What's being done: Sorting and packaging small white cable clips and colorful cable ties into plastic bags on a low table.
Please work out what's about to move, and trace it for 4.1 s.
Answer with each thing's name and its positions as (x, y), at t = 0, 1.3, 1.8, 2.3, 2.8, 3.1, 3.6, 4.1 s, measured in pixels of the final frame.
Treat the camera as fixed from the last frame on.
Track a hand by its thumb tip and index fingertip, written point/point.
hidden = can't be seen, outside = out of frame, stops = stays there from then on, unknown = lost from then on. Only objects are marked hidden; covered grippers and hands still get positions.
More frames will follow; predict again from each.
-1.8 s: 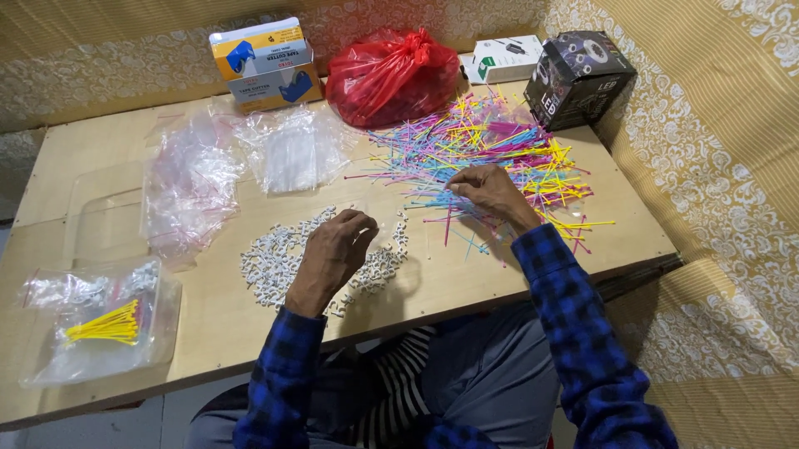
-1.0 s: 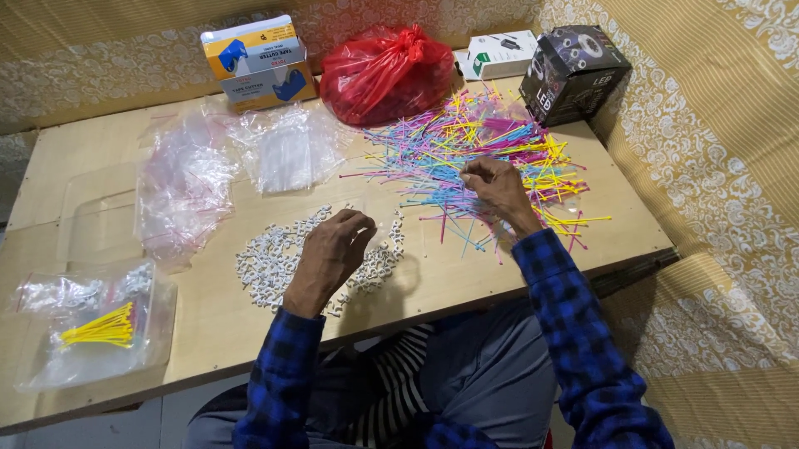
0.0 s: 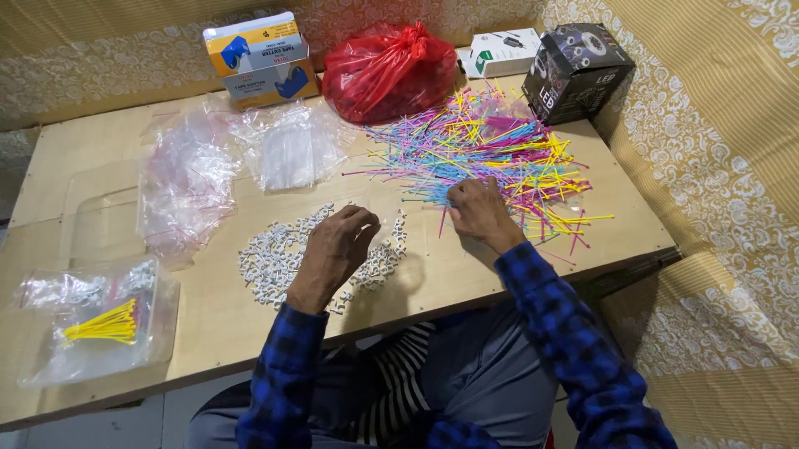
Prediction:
small clear plastic bag: (382, 233) (381, 233) (389, 229) (404, 234) (405, 233) (398, 234) stops
light blue cable tie: hidden (462, 178) (445, 183) (416, 199) (417, 202) (411, 198) stops
left hand: (374, 230)/(379, 227) (376, 228)/(380, 227) (384, 220)/(386, 217) (406, 225)/(407, 222) (404, 223)/(402, 221) (398, 222)/(394, 219) (388, 219)/(382, 219) (390, 221)/(385, 223)
right hand: (450, 210)/(448, 199) (465, 174)/(466, 168) (447, 184)/(444, 174) (433, 186)/(426, 185) (464, 183)/(457, 181) (456, 211)/(450, 200) (474, 198)/(467, 197) (454, 199)/(447, 193)

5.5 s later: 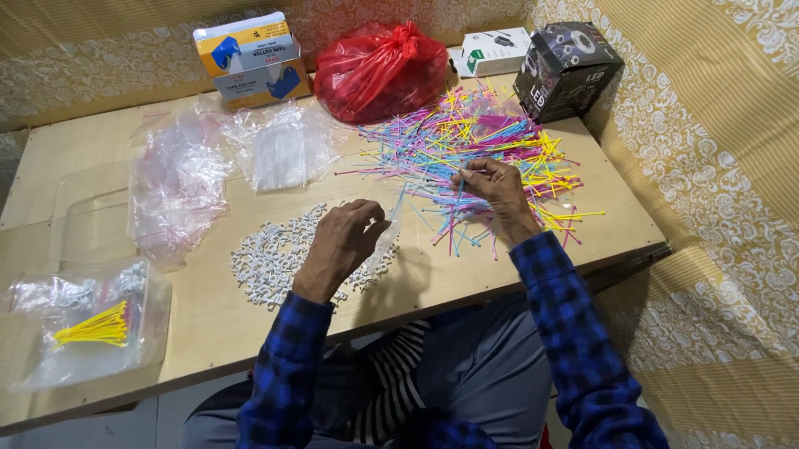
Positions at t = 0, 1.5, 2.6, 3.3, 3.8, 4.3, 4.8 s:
right hand: (458, 175)/(458, 174) (430, 196)/(433, 197) (448, 181)/(440, 171) (441, 190)/(429, 181) (432, 191)/(434, 193) (430, 199)/(434, 192) (445, 164)/(436, 153)

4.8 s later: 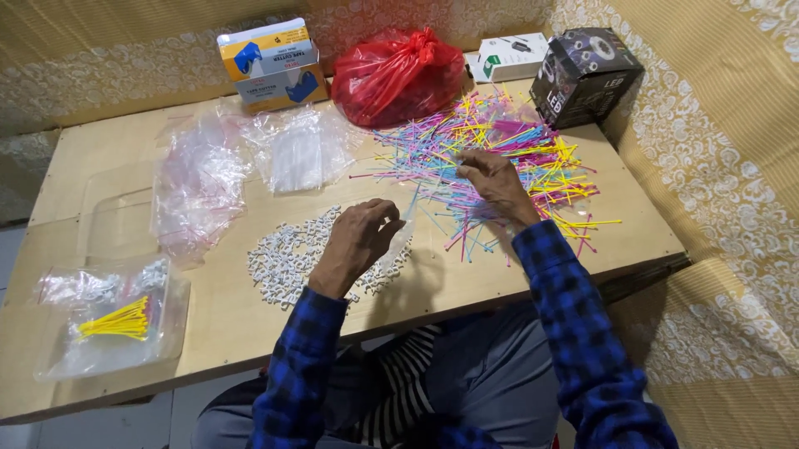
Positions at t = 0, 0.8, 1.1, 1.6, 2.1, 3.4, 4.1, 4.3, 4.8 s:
light blue cable tie: (451, 166) (402, 188) hidden hidden hidden hidden hidden hidden hidden
right hand: (460, 168)/(452, 158) (424, 183)/(416, 162) (426, 198)/(416, 191) (450, 188)/(441, 181) (484, 203)/(479, 197) (470, 193)/(461, 180) (426, 226)/(440, 211) (440, 216)/(441, 214) (442, 215)/(441, 206)

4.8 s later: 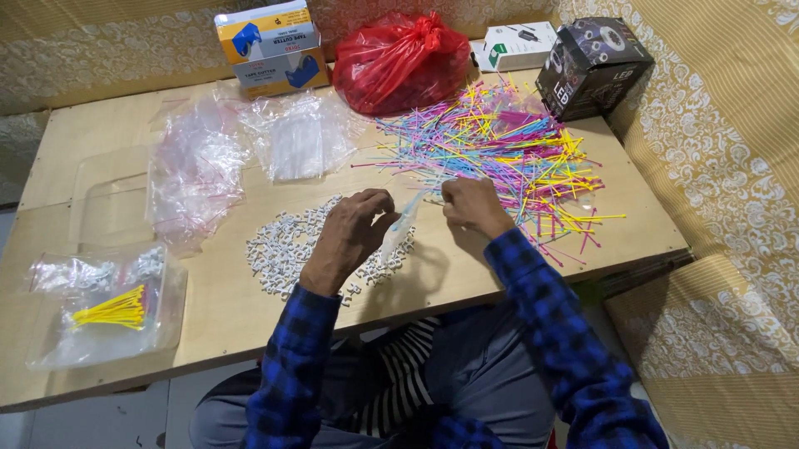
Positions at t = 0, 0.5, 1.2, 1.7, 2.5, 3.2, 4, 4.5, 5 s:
light blue cable tie: hidden (459, 193) (427, 193) hidden hidden hidden hidden hidden hidden
right hand: (446, 206)/(445, 198) (463, 184)/(457, 177) (437, 178)/(431, 176) (462, 189)/(463, 184) (488, 158)/(481, 141) (460, 205)/(462, 204) (465, 187)/(458, 185) (455, 202)/(455, 198) (468, 184)/(465, 176)

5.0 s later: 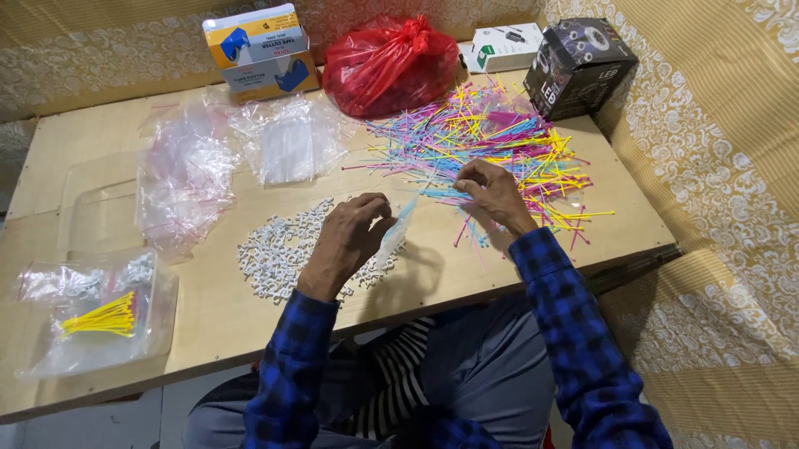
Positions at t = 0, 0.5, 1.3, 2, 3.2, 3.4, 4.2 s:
right hand: (459, 185)/(456, 177) (468, 175)/(466, 168) (447, 193)/(444, 182) (409, 193)/(414, 195) (455, 194)/(450, 189) (460, 194)/(456, 186) (464, 176)/(462, 170)

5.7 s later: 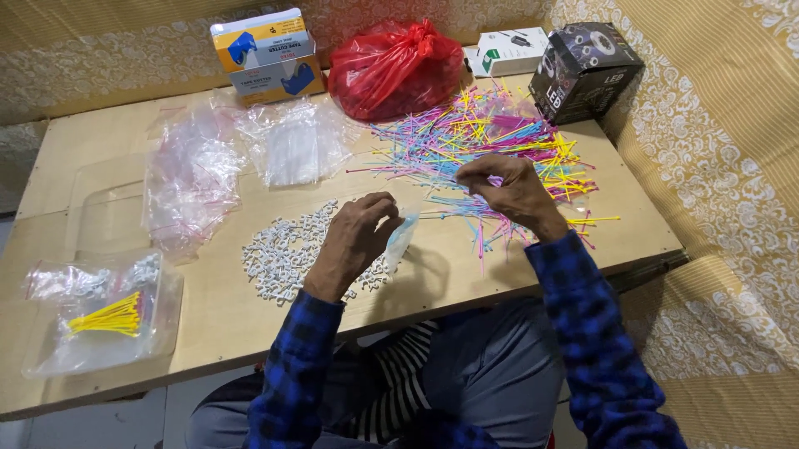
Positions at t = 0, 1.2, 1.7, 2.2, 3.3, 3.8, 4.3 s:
light blue cable tie: (454, 181) (461, 170) (420, 200) (400, 197) stops
right hand: (461, 181)/(454, 174) (485, 178)/(470, 172) (464, 186)/(454, 184) (467, 192)/(457, 193) (456, 204)/(457, 198) (470, 184)/(464, 156) (470, 175)/(468, 154)

